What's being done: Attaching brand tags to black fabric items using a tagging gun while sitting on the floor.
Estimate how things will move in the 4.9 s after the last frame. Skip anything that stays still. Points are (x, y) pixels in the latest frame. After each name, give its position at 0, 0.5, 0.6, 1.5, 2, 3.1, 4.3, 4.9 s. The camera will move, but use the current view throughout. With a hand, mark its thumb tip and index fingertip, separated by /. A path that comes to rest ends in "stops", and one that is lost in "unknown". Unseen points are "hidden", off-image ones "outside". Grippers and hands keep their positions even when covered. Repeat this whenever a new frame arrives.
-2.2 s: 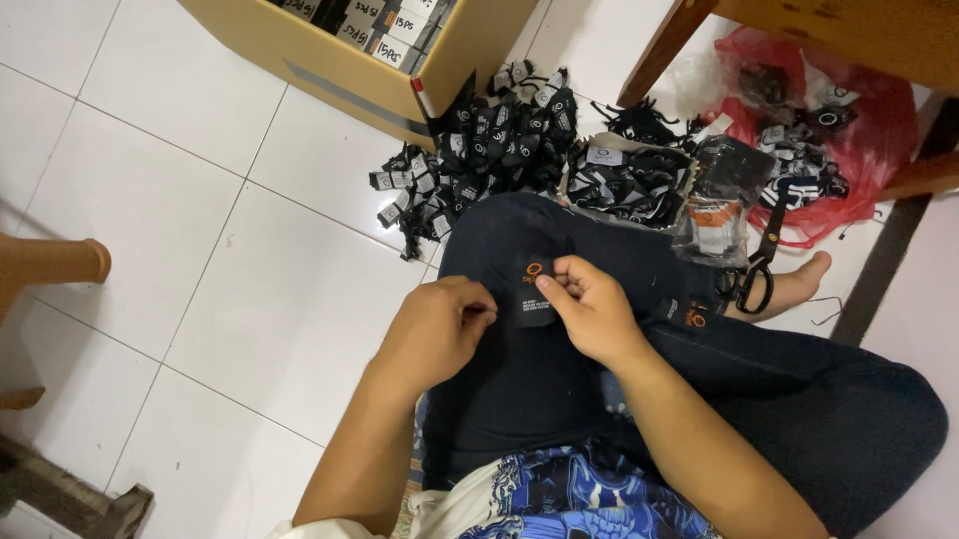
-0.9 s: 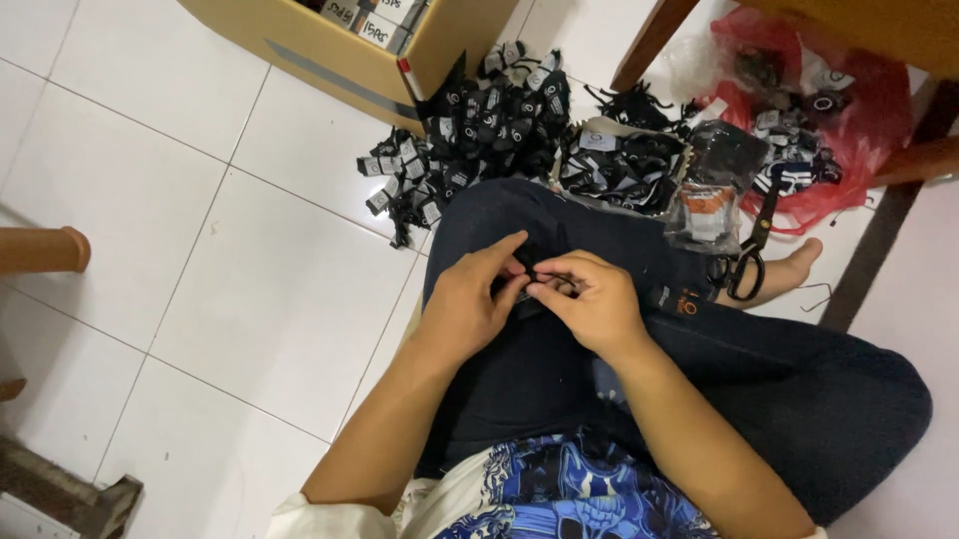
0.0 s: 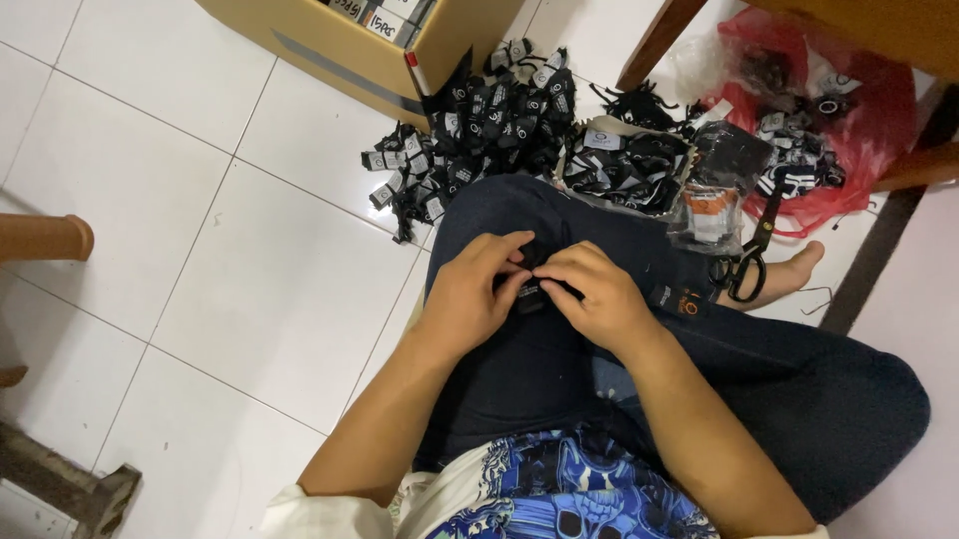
left hand: (525, 272)/(530, 237) (522, 276)/(526, 257) (523, 277)/(524, 258) (520, 287)/(523, 253) (515, 283)/(520, 285) (500, 280)/(502, 275) (469, 287)/(502, 263) (465, 285)/(499, 263)

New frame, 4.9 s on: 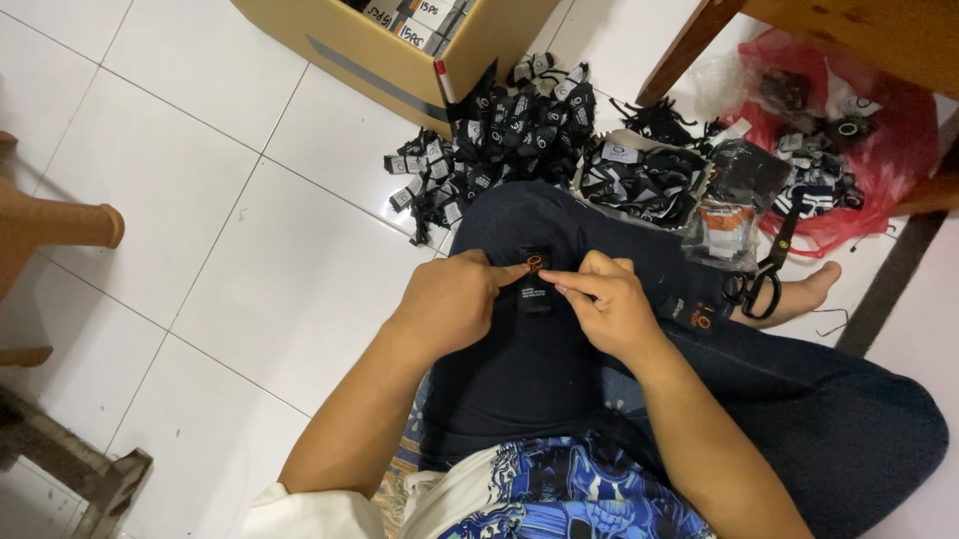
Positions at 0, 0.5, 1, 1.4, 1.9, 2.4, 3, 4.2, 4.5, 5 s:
left hand: (485, 289)/(520, 269) (478, 292)/(519, 270) (487, 289)/(519, 270) (528, 281)/(549, 266) (540, 291)/(547, 257) (522, 282)/(529, 272) (528, 281)/(522, 273) (528, 289)/(529, 283) (537, 293)/(536, 288) (530, 281)/(527, 281)
right hand: (557, 283)/(542, 276) (561, 278)/(543, 278) (564, 282)/(539, 281) (560, 285)/(540, 288) stops

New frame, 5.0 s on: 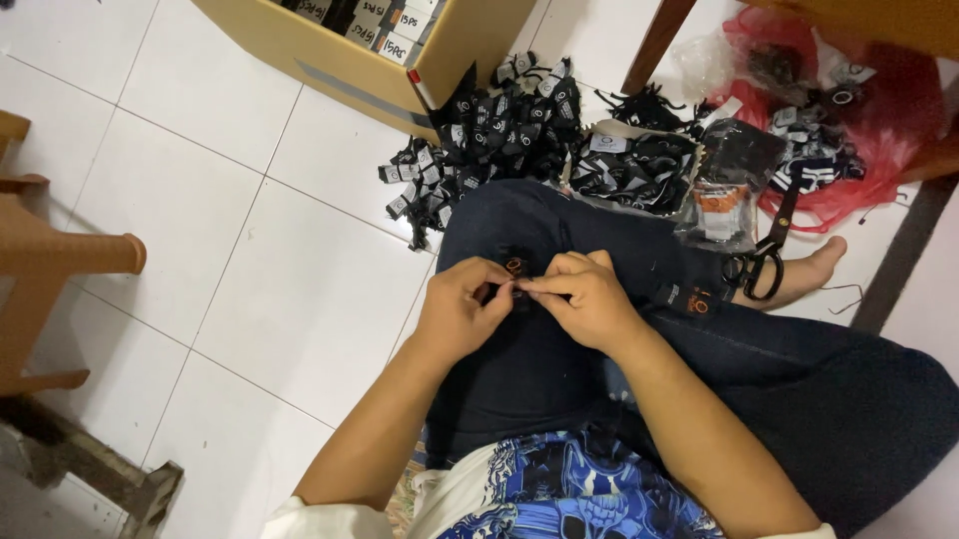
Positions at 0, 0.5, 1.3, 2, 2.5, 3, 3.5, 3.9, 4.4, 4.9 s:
left hand: (511, 283)/(508, 283) (505, 280)/(503, 276) (504, 293)/(511, 287) (509, 283)/(514, 282) (508, 288)/(511, 282) (510, 295)/(494, 263) (508, 287)/(512, 289) stops
right hand: (531, 291)/(525, 291) (540, 288)/(539, 283) (515, 287)/(509, 275) (523, 292)/(526, 278) (527, 286)/(520, 289) (523, 283)/(515, 281) (529, 284)/(526, 286) stops

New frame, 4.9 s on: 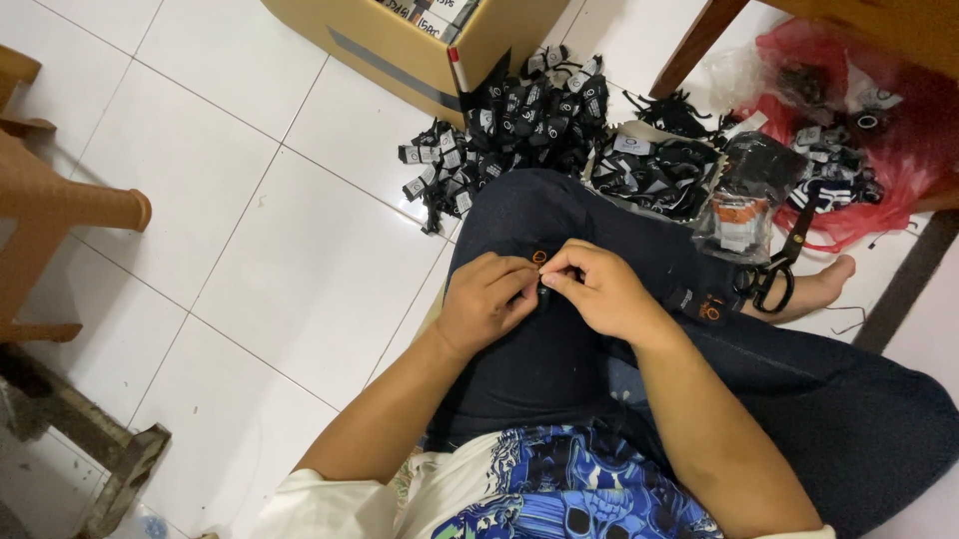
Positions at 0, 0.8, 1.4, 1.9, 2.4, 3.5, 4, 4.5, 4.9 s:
bundle of black labels with orange logo, tied with string: (541, 277) (539, 273) (581, 272) (718, 259) (701, 250) (728, 250) (726, 250) (827, 230) outside
left hand: (539, 279)/(535, 277) (518, 269)/(519, 272) (561, 271)/(557, 261) (690, 278)/(733, 229) (672, 264)/(684, 224) unknown
right hand: (549, 281)/(546, 280) (558, 277)/(556, 271) (593, 273)/(608, 254) (725, 266)/(732, 241) (724, 247)/(767, 199) (745, 245)/(796, 204) (742, 248)/(803, 204) (857, 233)/(893, 226) outside

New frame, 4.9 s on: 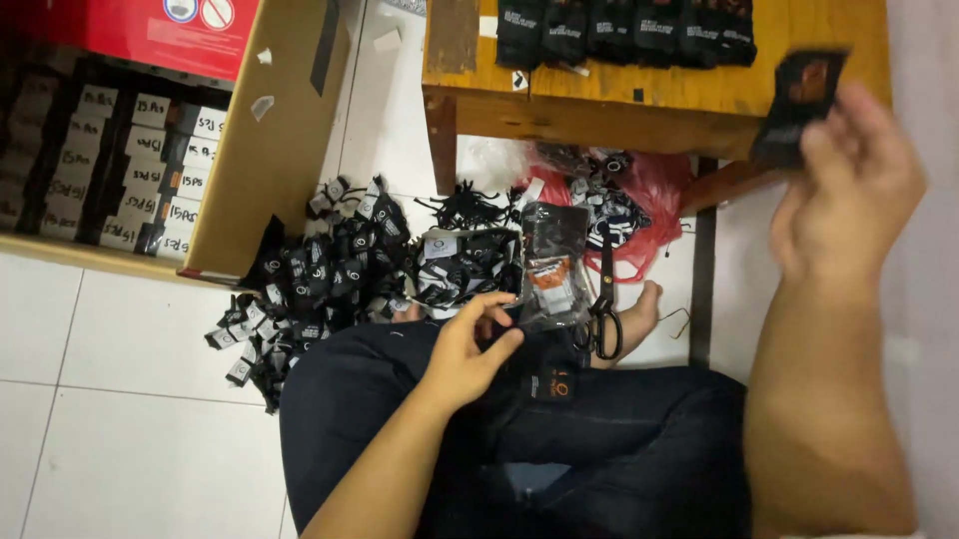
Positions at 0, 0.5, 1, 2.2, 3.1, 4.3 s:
bundle of black labels with orange logo, tied with string: (799, 109) (738, 12) hidden hidden hidden hidden
loose stack of black labels with orange logo: (550, 385) (550, 385) (550, 385) (549, 369) (523, 325) (526, 326)
left hand: (515, 343)/(514, 302) (508, 302)/(515, 314) (503, 285)/(502, 315) (542, 387)/(556, 357) (531, 361)/(535, 297) (534, 344)/(526, 294)
right hand: (814, 140)/(851, 95) (759, 24)/(765, 6) (644, 249)/(647, 218) (551, 382)/(544, 355) (535, 345)/(547, 316) (549, 321)/(560, 319)

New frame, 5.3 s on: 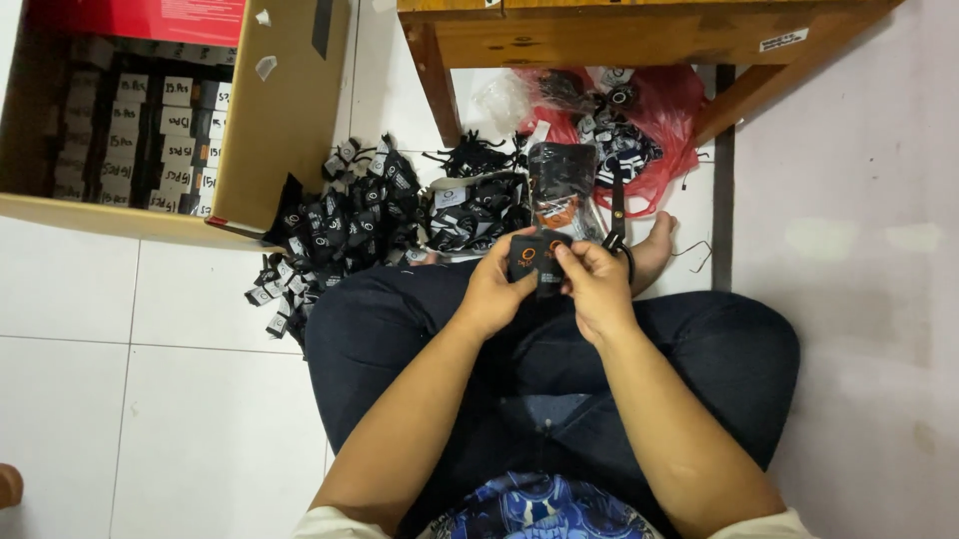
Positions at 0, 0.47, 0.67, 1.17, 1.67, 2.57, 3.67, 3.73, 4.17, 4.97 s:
left hand: (540, 277)/(535, 229) (529, 262)/(521, 223) (534, 263)/(521, 222) (538, 264)/(520, 224) (538, 268)/(521, 226) (510, 256)/(513, 225) (533, 264)/(516, 225) stops
right hand: (556, 246)/(558, 248) (574, 239)/(567, 242) (570, 242)/(565, 245) (555, 249)/(556, 244) (553, 248)/(553, 244) (569, 235)/(564, 247) (551, 248)/(548, 245) (549, 247)/(546, 245) (561, 239)/(555, 241) (562, 242)/(557, 239)

